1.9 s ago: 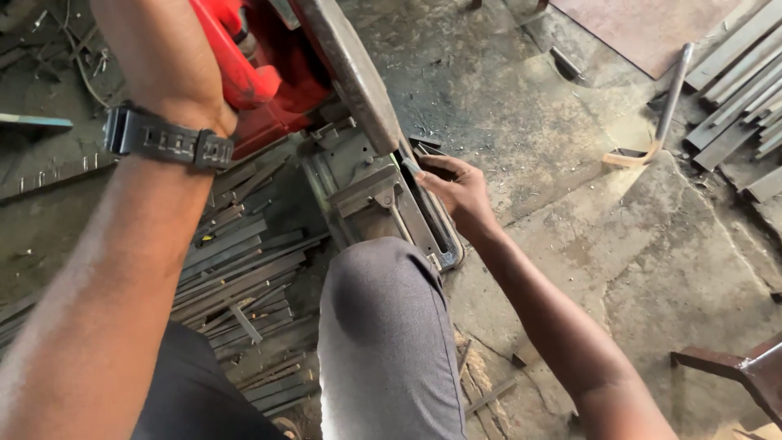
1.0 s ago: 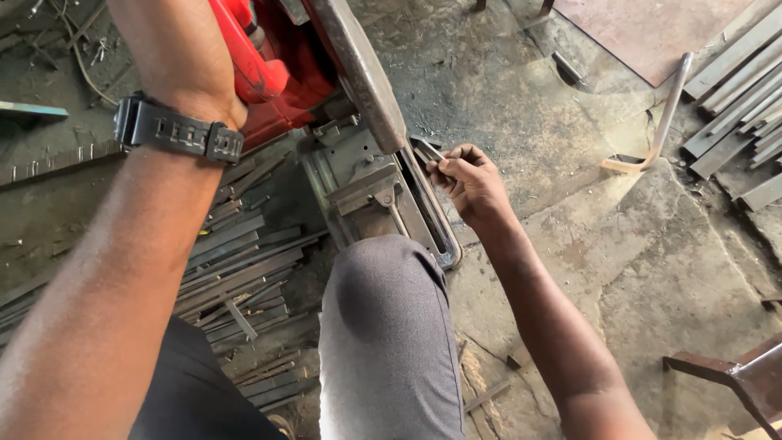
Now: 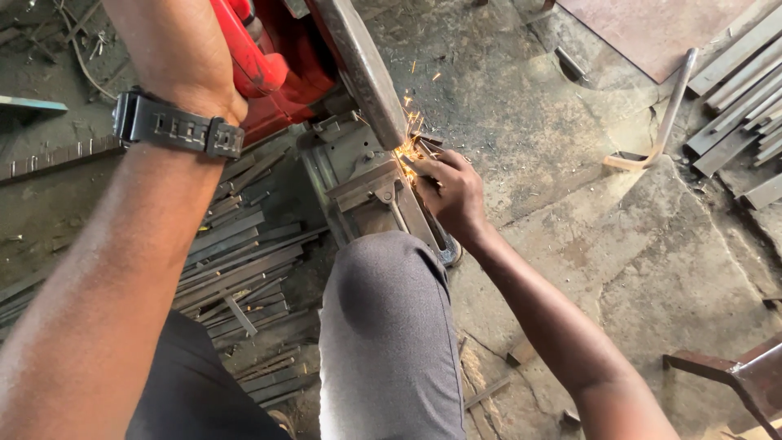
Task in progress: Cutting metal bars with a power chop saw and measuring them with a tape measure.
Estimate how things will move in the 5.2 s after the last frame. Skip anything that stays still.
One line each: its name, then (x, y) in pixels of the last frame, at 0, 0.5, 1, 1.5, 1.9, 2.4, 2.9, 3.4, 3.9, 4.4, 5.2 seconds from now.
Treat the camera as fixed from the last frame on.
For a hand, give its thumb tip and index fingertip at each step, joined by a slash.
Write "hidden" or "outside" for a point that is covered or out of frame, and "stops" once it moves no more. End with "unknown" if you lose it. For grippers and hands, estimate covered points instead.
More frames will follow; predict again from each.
red chop saw: (323, 90) (312, 86) (324, 99) (324, 85) (318, 84) (329, 70) (330, 69) (320, 70) stops
short metal bar piece: (413, 159) (417, 159) (472, 222) stops
short metal bar piece: hidden hidden (438, 172) (429, 164) (420, 143) (403, 119) (409, 120) (404, 143) (416, 145) (404, 135) (426, 138)
left hand: (243, 87)/(252, 110) (260, 90)/(267, 114) outside/(305, 22) outside/(286, 13) outside/(260, 12) outside outside outside outside outside outside/(246, 11)
right hand: (421, 177)/(418, 163) (422, 177)/(420, 164) (445, 179)/(446, 169) (444, 159)/(442, 156) (440, 134)/(440, 136) (395, 120)/(400, 119) (393, 128)/(401, 124) (401, 155)/(400, 142) (412, 155)/(412, 144) (402, 148)/(405, 135) (429, 137)/(433, 118)

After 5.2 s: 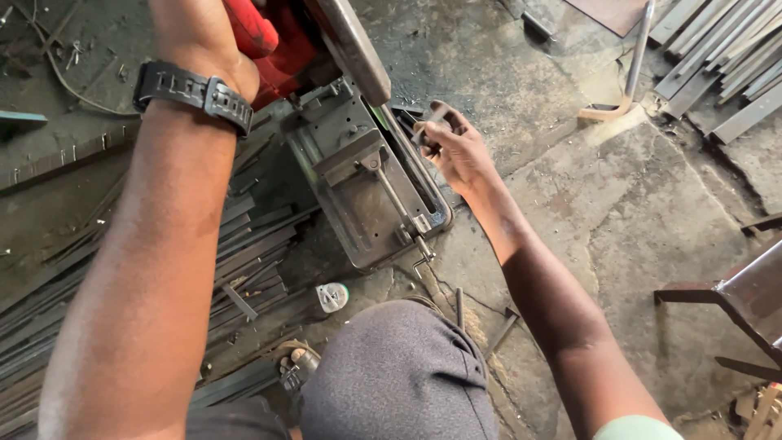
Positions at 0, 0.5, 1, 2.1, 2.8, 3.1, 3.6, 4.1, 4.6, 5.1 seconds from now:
red chop saw: (312, 64) (316, 67) (313, 68) (312, 49) (315, 55) (308, 60) (329, 63) (332, 67) (325, 65) (318, 69)
short metal bar piece: (430, 123) (430, 133) (403, 128) (469, 180) (482, 193) (488, 198) stops
short metal bar piece: hidden hidden hidden hidden (422, 124) (423, 122) (398, 112) (397, 116) (395, 131) (398, 135)
left hand: outside/(231, 8) outside/(232, 24) outside/(235, 5) outside/(253, 38) outside outside outside outside outside outside
right hand: (428, 126)/(429, 107) (434, 134)/(444, 131) (407, 141)/(406, 130) (477, 184)/(475, 182) (427, 132)/(429, 129) (431, 125)/(425, 118) (405, 111)/(401, 107) (397, 115)/(399, 114) (402, 143)/(401, 138) (402, 149)/(403, 138)

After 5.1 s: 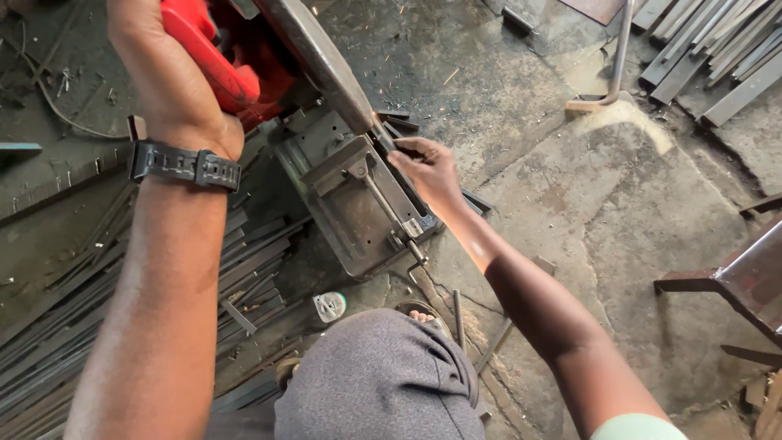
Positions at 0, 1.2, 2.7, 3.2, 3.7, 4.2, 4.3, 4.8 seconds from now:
red chop saw: (296, 86) (291, 86) (297, 88) (300, 87) (299, 75) (302, 56) (306, 54) (292, 58)
short metal bar piece: (387, 142) (421, 146) (386, 144) (397, 147) (414, 154) hidden hidden hidden
left hand: outside outside/(194, 9) outside/(189, 12) outside/(199, 31) outside/(213, 49) outside/(204, 26) outside/(202, 21) outside/(179, 8)
right hand: (392, 156)/(392, 145) (432, 147)/(440, 145) (395, 154)/(390, 145) (405, 157)/(401, 142) (421, 163)/(416, 149) (416, 143)/(420, 137) (407, 140)/(409, 133) (419, 134)/(414, 135)

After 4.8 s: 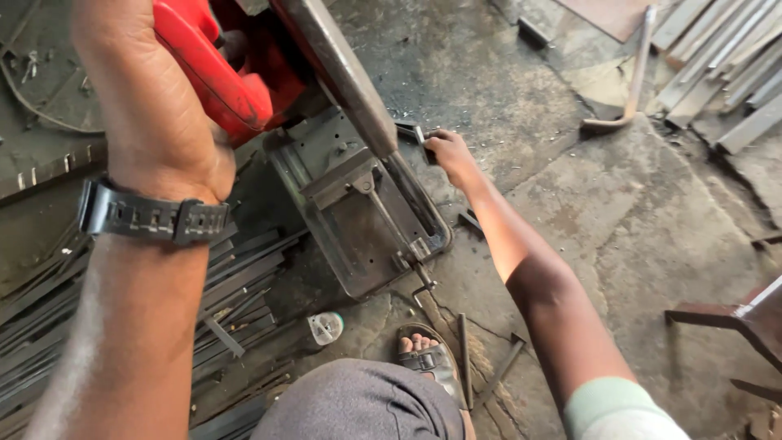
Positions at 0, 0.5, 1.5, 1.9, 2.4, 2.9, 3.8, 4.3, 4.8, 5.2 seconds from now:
red chop saw: (305, 90) (327, 114) (336, 112) (330, 116) (331, 118) (325, 119) (309, 109) (312, 98) stops
short metal bar piece: (423, 142) (437, 137) (416, 152) (408, 167) (415, 170) (414, 160) (446, 154) (425, 157) (413, 155) (407, 158)
left hand: outside/(170, 32) outside/(188, 1) (163, 3)/outside outside/(181, 6) outside outside/(199, 1) outside/(200, 20) outside/(205, 26) outside/(198, 18) outside/(192, 33)
right hand: (426, 140)/(421, 140) (439, 144)/(439, 137) (407, 153)/(397, 142) (402, 173)/(402, 159) (410, 171)/(407, 160) (410, 165)/(411, 151) (447, 152)/(461, 147) (423, 161)/(424, 144) (411, 162)/(411, 145) (406, 164)/(402, 149)

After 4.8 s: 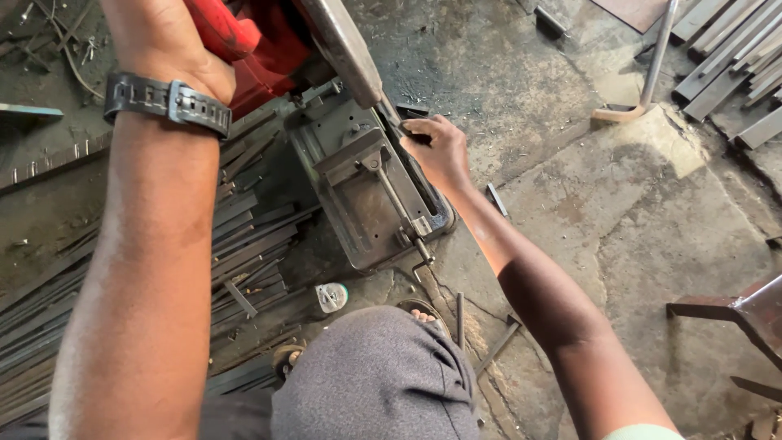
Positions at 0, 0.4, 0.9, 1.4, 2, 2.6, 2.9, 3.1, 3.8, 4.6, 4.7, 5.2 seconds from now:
red chop saw: (303, 66) (300, 68) (300, 71) (299, 58) (309, 47) (306, 56) (305, 55) (305, 57) (309, 53) (308, 61) (305, 53) (308, 59)
short metal bar piece: (400, 130) (391, 129) (394, 132) (465, 162) (482, 177) (499, 191) stops
short metal bar piece: hidden hidden hidden (417, 111) (427, 113) (418, 108) (395, 110) (388, 112) (407, 105) (461, 174) stops
left hand: outside outside/(189, 0) outside/(189, 5) outside/(192, 9) outside outside outside outside outside outside outside outside
right hand: (404, 142)/(404, 126) (397, 143)/(394, 128) (403, 137)/(393, 127) (468, 167)/(467, 156) (438, 113)/(438, 111) (427, 119)/(426, 112) (396, 113)/(400, 107) (387, 110)/(399, 111) (406, 122)/(402, 101) (464, 176)/(469, 154) (470, 180)/(470, 167) (459, 177)/(467, 172)

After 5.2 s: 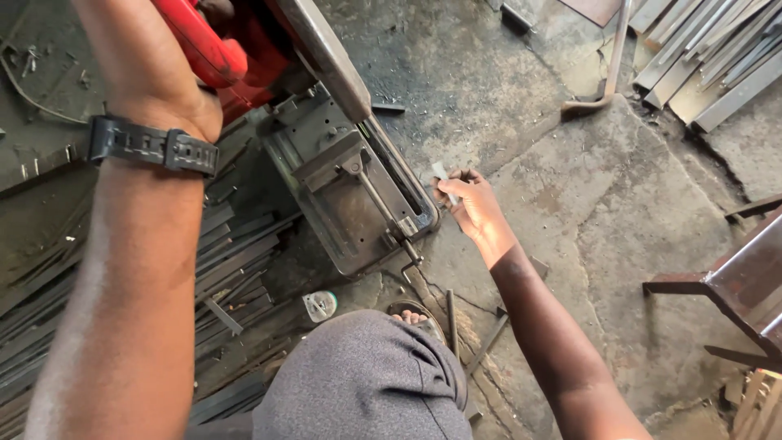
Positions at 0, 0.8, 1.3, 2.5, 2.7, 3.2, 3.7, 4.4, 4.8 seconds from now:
red chop saw: (288, 71) (289, 70) (286, 72) (286, 72) (287, 74) (278, 48) (277, 32) (292, 65) (289, 71)
short metal bar piece: (445, 182) (421, 156) (413, 154) (381, 148) (397, 154) hidden hidden hidden hidden
short metal bar piece: (389, 109) (389, 109) (389, 109) (389, 109) (389, 109) (398, 110) (408, 101) (405, 104) (374, 125)
right hand: (445, 184)/(453, 178) (412, 166)/(418, 153) (404, 164)/(413, 158) (380, 160)/(380, 142) (402, 164)/(397, 155) (403, 121)/(406, 106) (409, 112)/(413, 106) (416, 95)/(418, 92) (383, 118)/(382, 120)

